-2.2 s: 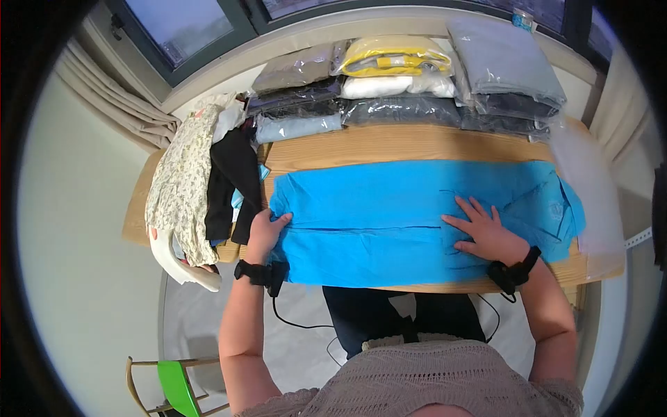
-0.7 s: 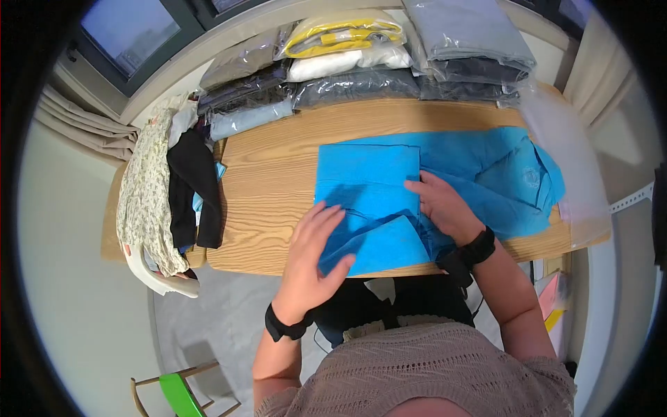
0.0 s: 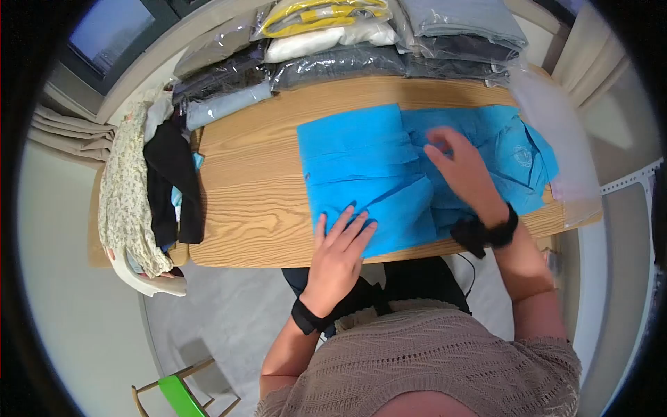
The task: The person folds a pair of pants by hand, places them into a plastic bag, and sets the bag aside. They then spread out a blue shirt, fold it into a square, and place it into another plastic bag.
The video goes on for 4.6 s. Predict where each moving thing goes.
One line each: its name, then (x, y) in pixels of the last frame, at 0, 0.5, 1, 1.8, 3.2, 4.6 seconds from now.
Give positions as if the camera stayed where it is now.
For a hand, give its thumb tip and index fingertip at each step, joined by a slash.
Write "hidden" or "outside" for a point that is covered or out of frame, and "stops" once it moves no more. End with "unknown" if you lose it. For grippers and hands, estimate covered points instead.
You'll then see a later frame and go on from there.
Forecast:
left hand: (356, 253)/(374, 226) (332, 254)/(339, 218) (325, 260)/(346, 229) (329, 258)/(351, 240) (307, 192)/(292, 179) (328, 218)/(304, 180)
right hand: (427, 150)/(430, 140) (424, 178)/(430, 165) (426, 213)/(434, 203) (405, 163)/(406, 146) (399, 140)/(409, 138) (393, 134)/(389, 134)

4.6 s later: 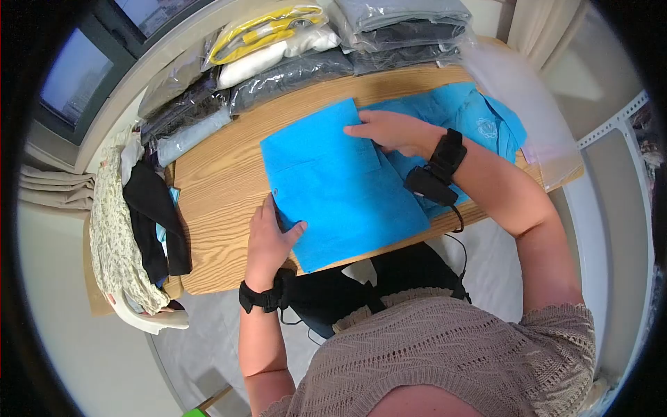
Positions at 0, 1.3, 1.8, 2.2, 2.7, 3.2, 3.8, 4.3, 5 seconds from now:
blue collared shirt: (384, 172) (401, 163) (404, 159) (405, 159) (399, 156) (389, 163) (395, 164) stops
left hand: (301, 227)/(272, 195) (415, 204)/(403, 207) (409, 198)/(394, 187) (386, 175)/(372, 170) (408, 214)/(404, 194) (409, 274)/(419, 248) (375, 230)/(362, 223) (366, 243)/(355, 238) (274, 196)/(281, 208)
right hand: (345, 134)/(343, 134) (408, 184)/(410, 181) (394, 171)/(396, 168) (391, 168)/(395, 175) (373, 149)/(373, 161) (339, 138)/(345, 148) (398, 123)/(394, 129) (393, 147)/(394, 153) (404, 178)/(409, 144)

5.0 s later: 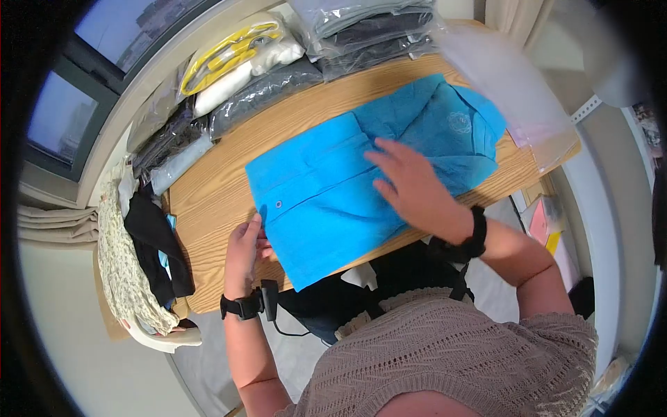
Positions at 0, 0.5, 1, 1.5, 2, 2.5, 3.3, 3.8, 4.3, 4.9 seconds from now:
blue collared shirt: (370, 172) (352, 175) (411, 153) (396, 154) (384, 157) (389, 153) (375, 145) (341, 191) (349, 192) (350, 190)
left hand: (257, 216)/(266, 226) (259, 169)/(277, 158) (406, 81)/(400, 82) (418, 192)/(412, 161) (384, 222)/(382, 173) (313, 160)/(326, 162) (335, 220)/(332, 204) (344, 267)/(337, 230) (349, 263)/(335, 227) (349, 262)/(335, 228)
right hand: (376, 184)/(377, 148) (363, 222)/(355, 192) (396, 200)/(379, 186) (392, 237)/(380, 226) (447, 182)/(433, 153) (427, 220)/(408, 190) (426, 128)/(410, 101) (406, 183)/(384, 160) (351, 108)/(350, 107) (372, 100)/(377, 93)

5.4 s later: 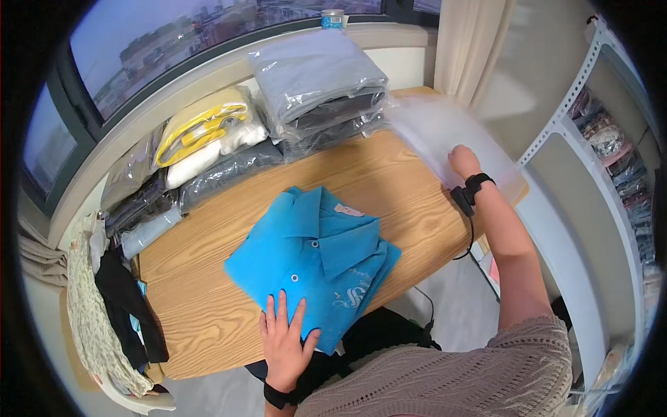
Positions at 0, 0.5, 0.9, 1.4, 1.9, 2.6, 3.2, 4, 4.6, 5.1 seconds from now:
clear plastic bag: (450, 144) (449, 149) (454, 171) (443, 166) (440, 158) (261, 216) (263, 252) (203, 283) (214, 296) (216, 289)
left hand: (317, 332)/(302, 304) (329, 318)/(315, 277) (434, 197)/(431, 200) (416, 183)/(415, 192) (433, 177)/(435, 167) (211, 282)/(207, 263) (207, 306)/(204, 289) (172, 366)/(168, 354) (242, 369)/(223, 347) (253, 349)/(235, 327)
right hand: (448, 154)/(454, 157) (459, 162)/(454, 173) (445, 185)/(432, 188) (447, 168)/(440, 161) (446, 171)/(447, 152) (411, 173)/(415, 151) (438, 280)/(424, 252) (362, 319)/(325, 304) (367, 284)/(365, 254) (453, 236)/(455, 215)

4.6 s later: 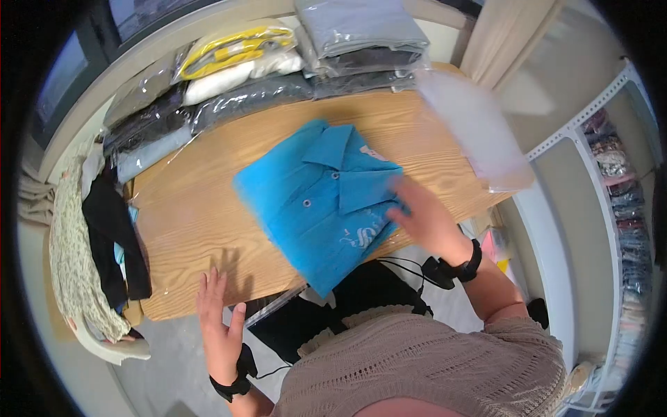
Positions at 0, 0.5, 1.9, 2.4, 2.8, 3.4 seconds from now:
blue collared shirt: (321, 201) (321, 201) (376, 209) (368, 201) (363, 202) (361, 209)
left hand: (239, 306)/(222, 277) (254, 284)/(237, 257) (301, 281)/(296, 241) (348, 256)/(345, 236) (327, 217)/(320, 224) (342, 246)/(288, 202)
right hand: (390, 223)/(392, 191) (466, 199)/(470, 181) (414, 253)/(398, 238) (399, 217)/(386, 206) (361, 200)/(354, 187) (393, 224)/(387, 215)

